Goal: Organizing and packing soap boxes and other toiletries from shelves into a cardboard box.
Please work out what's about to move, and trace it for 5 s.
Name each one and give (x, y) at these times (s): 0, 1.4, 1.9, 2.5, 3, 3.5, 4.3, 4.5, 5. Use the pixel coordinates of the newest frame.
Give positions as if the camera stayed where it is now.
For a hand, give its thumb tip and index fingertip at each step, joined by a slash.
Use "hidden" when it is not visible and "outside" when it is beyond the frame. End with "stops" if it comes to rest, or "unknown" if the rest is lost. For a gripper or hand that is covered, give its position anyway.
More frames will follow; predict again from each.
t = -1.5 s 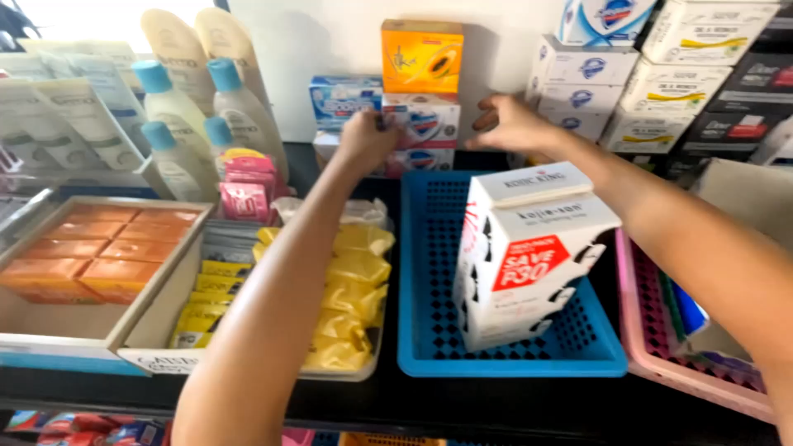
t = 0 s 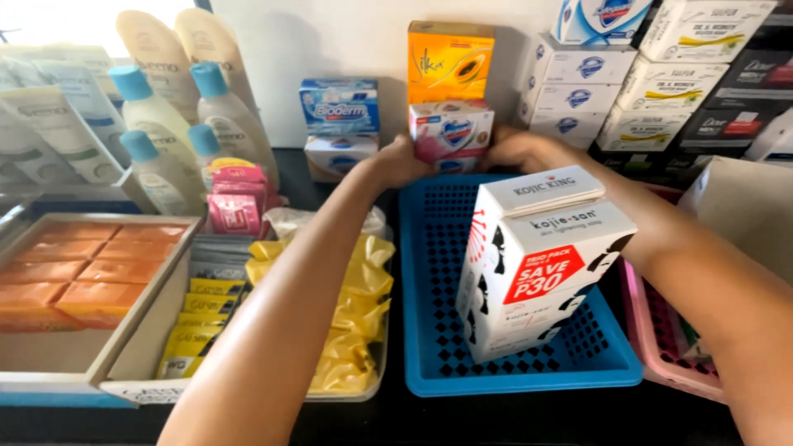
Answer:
stack of orange Silka and pink Safeguard soap boxes: (451, 102) (460, 109) (474, 111) (472, 106) (478, 105) (485, 105) (470, 98) stops
stack of blue Bioderm and beige Safeguard soap boxes: (341, 128) (341, 128) (341, 128) (341, 128) (341, 128) (341, 128) (341, 128) (341, 128) (322, 134)
left hand: (438, 169)/(408, 140) (449, 177)/(435, 148) (458, 168)/(451, 155) (447, 175)/(442, 127) (451, 172)/(434, 124) (450, 170)/(448, 153) (314, 53)/(309, 34) (300, 81)/(257, 74) (299, 84)/(271, 108)
right hand: (467, 173)/(453, 155) (534, 141)/(529, 135) (541, 185)/(546, 164) (540, 174)/(543, 162) (539, 175)/(538, 160) (554, 180)/(548, 162) (498, 153)/(490, 141) (435, 144)/(420, 139) (420, 121)/(410, 131)

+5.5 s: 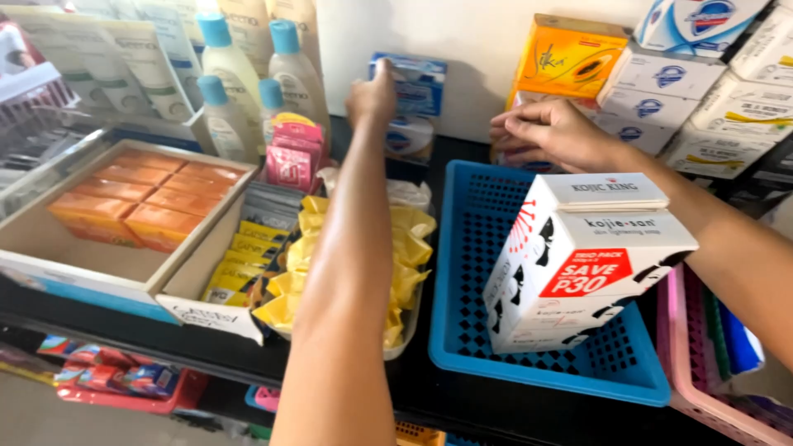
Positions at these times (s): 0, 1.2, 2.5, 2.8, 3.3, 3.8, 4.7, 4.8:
stack of blue Bioderm and beige Safeguard soap boxes: (409, 108) (482, 119) hidden (460, 132) stops
tall Kojie-san soap bundle with Save P30 label: (580, 265) (580, 265) (468, 84) (377, 62) (368, 91) (378, 86) (364, 90) (364, 90)
left hand: (384, 59)/(367, 89) (465, 73)/(438, 102) outside outside (293, 33)/outside (298, 29)/outside (316, 37)/outside (322, 40)/outside
right hand: (509, 123)/(493, 127) (501, 163)/(498, 147) (521, 53)/outside (386, 53)/outside (367, 67)/(377, 22) (388, 60)/(385, 17) (406, 64)/(420, 7) (420, 71)/(429, 13)

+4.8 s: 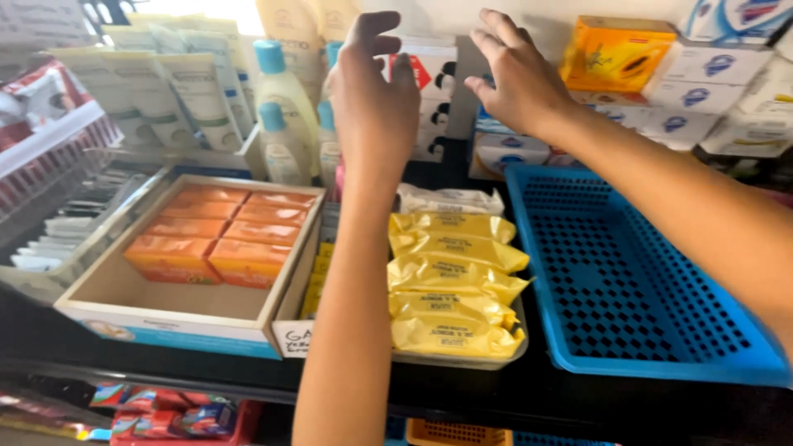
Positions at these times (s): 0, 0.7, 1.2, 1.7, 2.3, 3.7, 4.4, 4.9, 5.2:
short Kojie-san soap bundle with Save P15 label: hidden hidden outside outside outside outside (500, 141) (411, 148) (404, 149)
left hand: (400, 58)/(388, 15) (663, 107)/(645, 106) unknown
right hand: (469, 81)/(477, 26) outside unknown

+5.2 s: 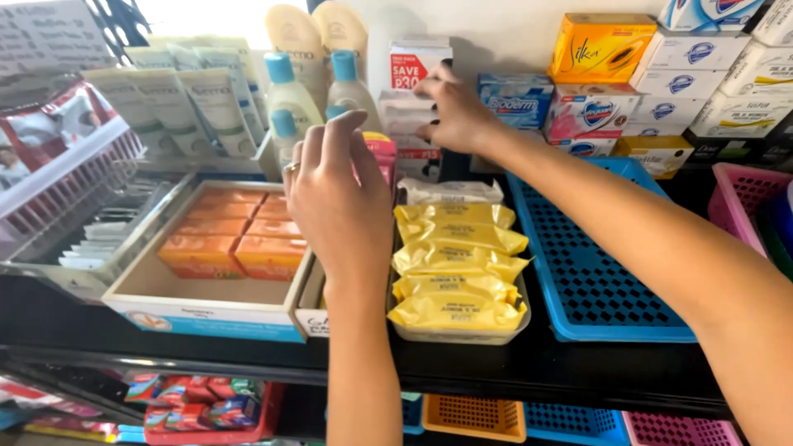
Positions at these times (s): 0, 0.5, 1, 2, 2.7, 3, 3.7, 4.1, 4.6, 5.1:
left hand: (355, 137)/(359, 115) (364, 138)/(368, 120) (375, 136)/(379, 121) outside outside outside outside outside outside outside
right hand: (417, 135)/(416, 90) (421, 144)/(432, 88) (436, 143)/(438, 78) outside outside outside outside outside outside outside

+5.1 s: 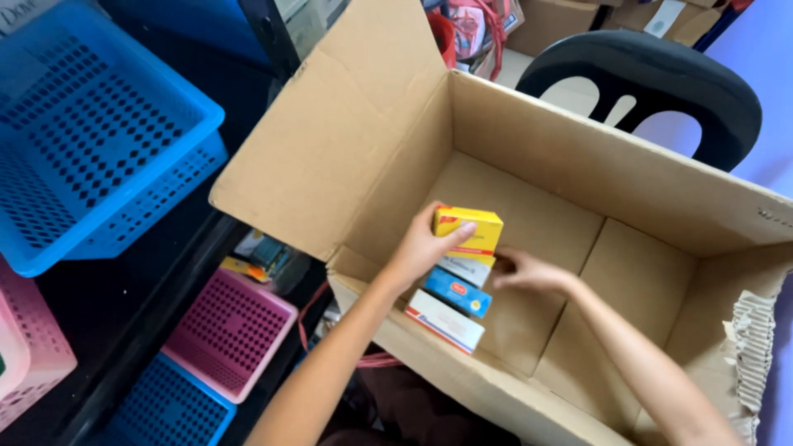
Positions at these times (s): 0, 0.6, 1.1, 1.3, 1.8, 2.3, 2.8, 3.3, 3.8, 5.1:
yellow Dr. Kaufmann soap box: (468, 230) (446, 209) (285, 294) outside hidden outside outside outside outside hidden
yellow Dr. Kaufmann soap box: (478, 258) (468, 234) (396, 287) (177, 427) hidden outside outside outside outside hidden
left hand: (472, 226)/(458, 214) (446, 202)/(438, 202) (264, 290)/(241, 264) outside unknown
right hand: (493, 276)/(486, 256) (484, 243)/(484, 222) (475, 225)/(470, 187) (335, 274)/(323, 232) outside outside outside outside outside (472, 268)/(464, 240)

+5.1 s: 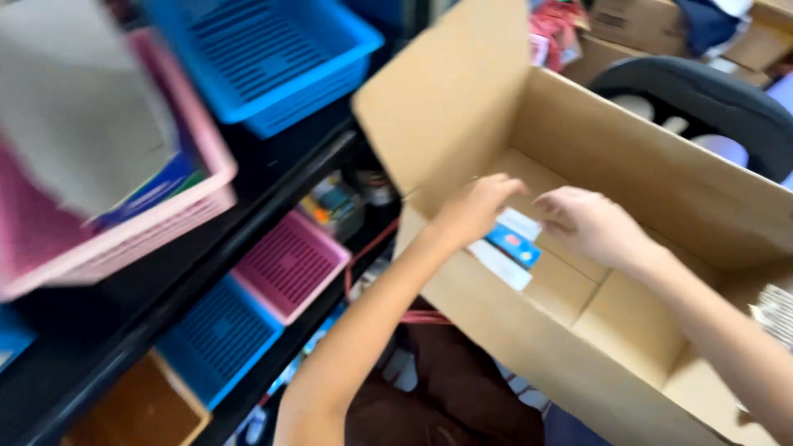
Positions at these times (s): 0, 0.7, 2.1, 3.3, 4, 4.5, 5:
white Dr. Kaufmann soap box: (520, 224) (525, 175) (505, 184) (501, 190) (500, 171) (523, 164) (507, 166)
blue Myra soap box: (513, 245) (513, 245) (513, 245) (522, 216) (556, 217) (530, 185) (517, 188)
left hand: (506, 206)/(521, 191) (511, 180)/(508, 170) (498, 175)/(491, 168) (492, 179)/(485, 176) (490, 170)/(487, 155) (522, 190)/(508, 174) (509, 192)/(495, 177)
right hand: (545, 224)/(541, 202) (536, 262)/(525, 219) (517, 309)/(491, 265) (507, 282)/(514, 235) (564, 239)/(559, 212) (567, 220)/(576, 197) (521, 275)/(515, 245)

